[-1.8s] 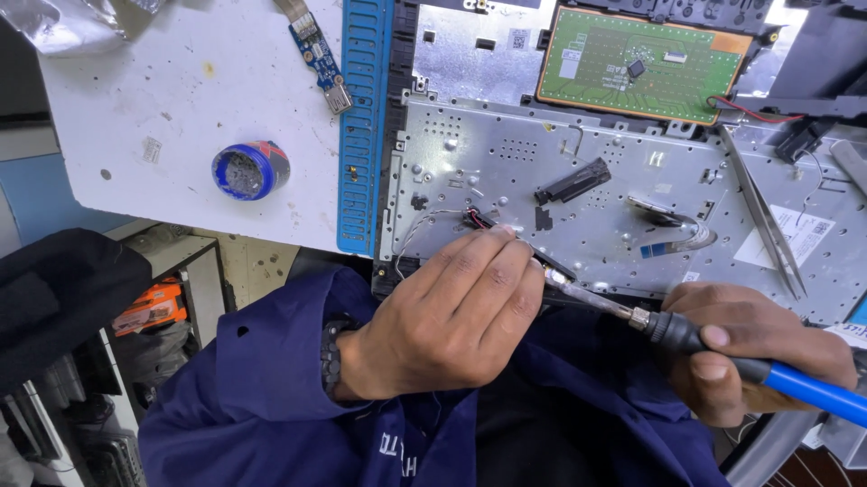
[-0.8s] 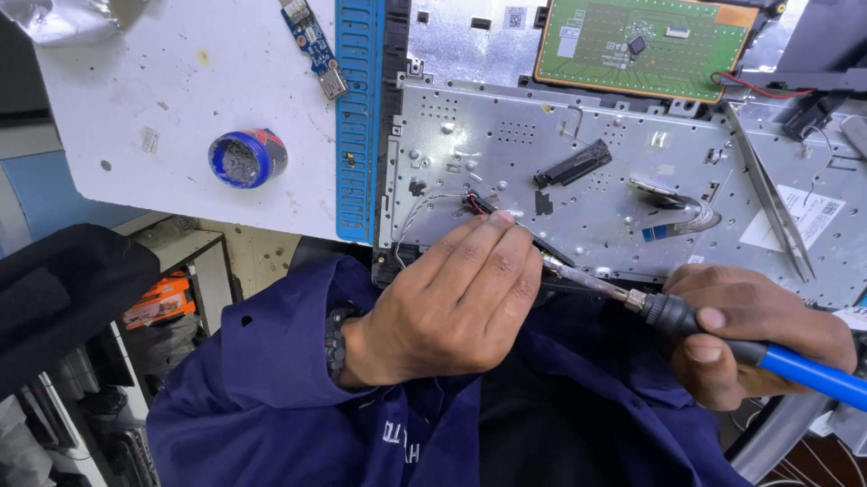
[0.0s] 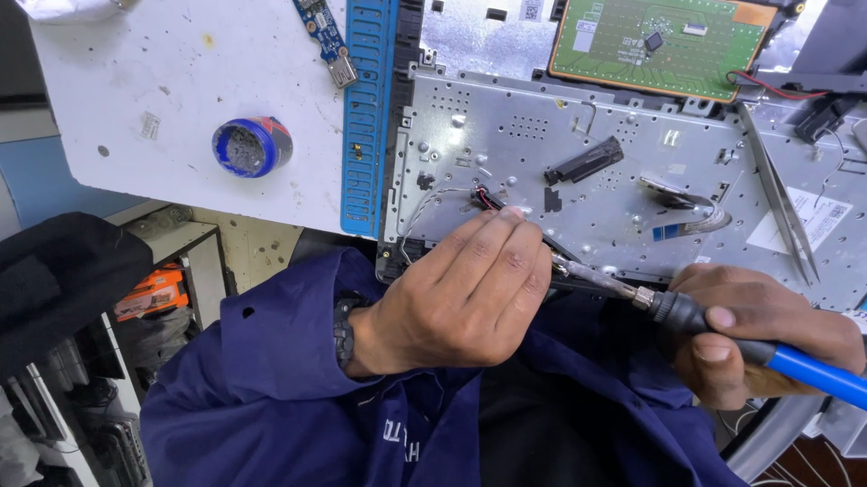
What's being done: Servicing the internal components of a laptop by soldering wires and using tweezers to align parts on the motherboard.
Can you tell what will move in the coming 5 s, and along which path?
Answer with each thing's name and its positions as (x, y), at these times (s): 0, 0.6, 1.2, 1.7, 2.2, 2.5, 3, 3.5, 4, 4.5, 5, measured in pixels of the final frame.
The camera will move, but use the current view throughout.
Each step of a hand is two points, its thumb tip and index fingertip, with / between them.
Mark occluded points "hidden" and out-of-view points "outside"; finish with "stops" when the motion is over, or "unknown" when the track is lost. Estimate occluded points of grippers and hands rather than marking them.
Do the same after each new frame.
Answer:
soldering iron with blue handle: (704, 325) (705, 326) (703, 328) (697, 327) (723, 331) (744, 329) (731, 316) (736, 317) (730, 307) (732, 307) (748, 267)
black-sleeved cable with red wires and connector: (550, 242) (551, 242) (550, 242) (548, 243) (549, 245) (588, 258) (579, 258) (584, 261) (583, 266) (587, 273) (588, 273)
left hand: (539, 242)/(539, 247) (540, 247)/(541, 250) (539, 247)/(538, 249) (540, 246)/(539, 250) (543, 250)/(536, 258) (566, 261)/(573, 251) (569, 276)/(565, 264) (561, 264)/(563, 265) (570, 279)/(565, 272) (553, 268)/(567, 281) (562, 271)/(564, 269)
right hand: (712, 330)/(715, 313) (711, 331)/(718, 313) (708, 334)/(709, 312) (705, 336)/(705, 316) (722, 326)/(722, 368) (754, 330)/(776, 326) (743, 313)/(755, 309) (745, 316)/(757, 320) (747, 306)/(749, 309) (748, 310)/(757, 299) (724, 276)/(713, 290)

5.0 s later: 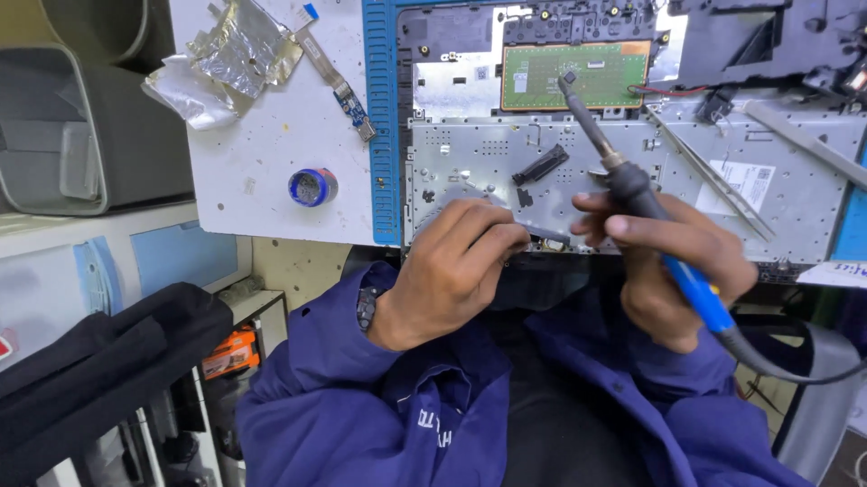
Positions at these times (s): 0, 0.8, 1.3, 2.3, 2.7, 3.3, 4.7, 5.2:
soldering iron with blue handle: (643, 206) (572, 218) (577, 216) (579, 209) (574, 212) (574, 210) (569, 214) (562, 213)
black-sleeved cable with red wires and connector: (536, 231) (512, 239) (512, 238) (520, 226) (513, 233) (511, 239) (509, 240) (505, 235)
left hand: (517, 232)/(520, 231) (508, 226)/(509, 228) (497, 231)/(507, 226) (509, 232)/(523, 232) (509, 228)/(508, 213) (506, 227)/(514, 222) (495, 227)/(498, 222) (499, 226)/(497, 221)
right hand: (633, 217)/(622, 226) (524, 237)/(558, 238) (534, 233)/(567, 237) (538, 226)/(564, 230) (536, 229)/(566, 233) (528, 226)/(567, 230) (532, 231)/(568, 228) (523, 230)/(557, 227)

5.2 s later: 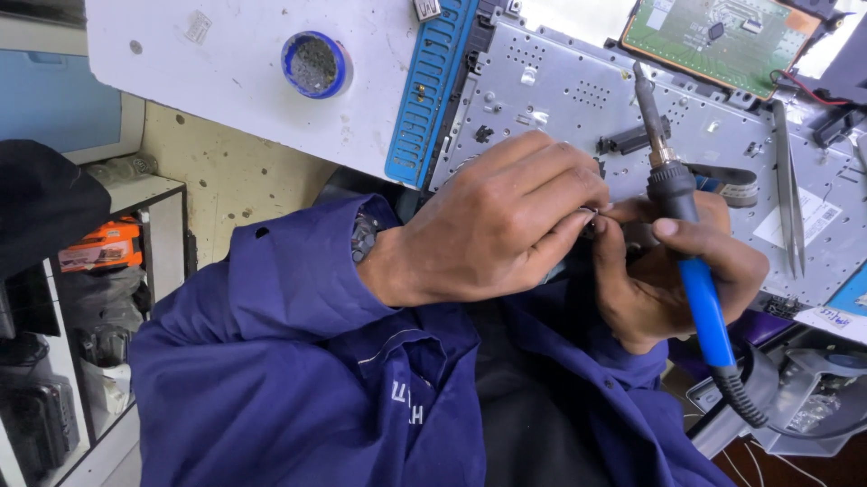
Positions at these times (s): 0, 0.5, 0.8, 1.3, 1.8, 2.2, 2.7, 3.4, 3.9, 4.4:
soldering iron with blue handle: (679, 212) (669, 217) (665, 219) (674, 217) (714, 221) (685, 222) (697, 222) (695, 223) (682, 222) (698, 226)
black-sleeved cable with red wires and connector: (591, 219) (593, 226) (592, 227) (588, 219) (607, 211) (605, 226) (605, 219) (605, 224) (612, 231) (614, 230)
left hand: (590, 207)/(595, 201) (592, 207)/(590, 209) (587, 207)/(588, 208) (578, 194)/(576, 197) (596, 205)/(589, 207) (609, 218)/(602, 215) (608, 206)/(603, 205) (626, 228)/(609, 215) (616, 220)/(600, 226) (624, 227)/(621, 216)
right hand: (602, 215)/(675, 230) (602, 220)/(669, 238) (599, 223)/(662, 238) (608, 223)/(677, 239) (618, 234)/(708, 250) (605, 223)/(690, 252) (620, 227)/(702, 248) (616, 233)/(683, 244) (613, 233)/(670, 248) (627, 231)/(693, 249)

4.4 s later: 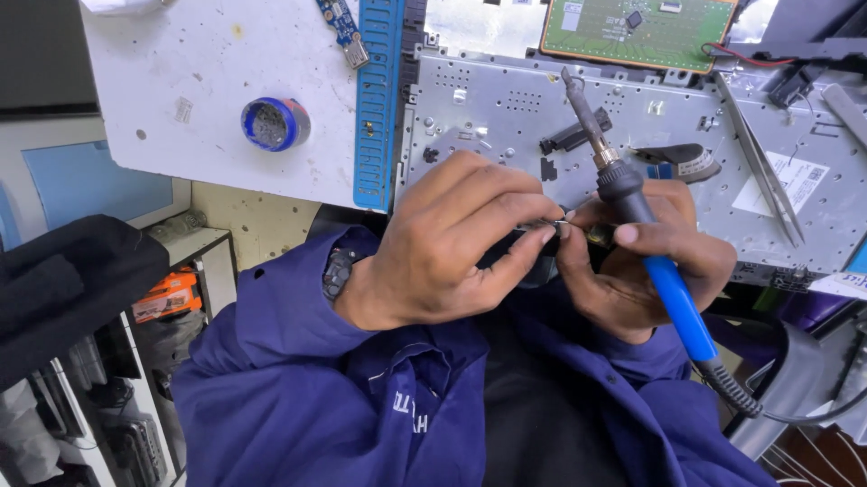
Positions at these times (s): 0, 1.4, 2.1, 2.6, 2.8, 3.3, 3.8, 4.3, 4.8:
soldering iron with blue handle: (631, 208) (606, 212) (631, 212) (626, 217) (639, 212) (723, 214) (684, 197) (661, 200) (704, 246)
black-sleeved cable with red wires and connector: (549, 225) (556, 232) (573, 219) (562, 224) (567, 232) (567, 215) (532, 200) (560, 208) (548, 254)
left hand: (551, 220)/(547, 210) (548, 223)/(550, 218) (574, 231)/(562, 218) (555, 227)/(542, 223) (564, 237)/(566, 213) (554, 214)/(553, 200) (519, 200)/(579, 196) (551, 210)/(545, 203) (543, 246)/(543, 218)
right hand: (570, 223)/(627, 232) (555, 240)/(597, 243) (574, 237)/(629, 246) (572, 241)/(624, 246) (579, 235)/(648, 241) (642, 238)/(718, 253) (596, 211)/(684, 225) (578, 218)/(660, 230) (667, 282)/(726, 280)

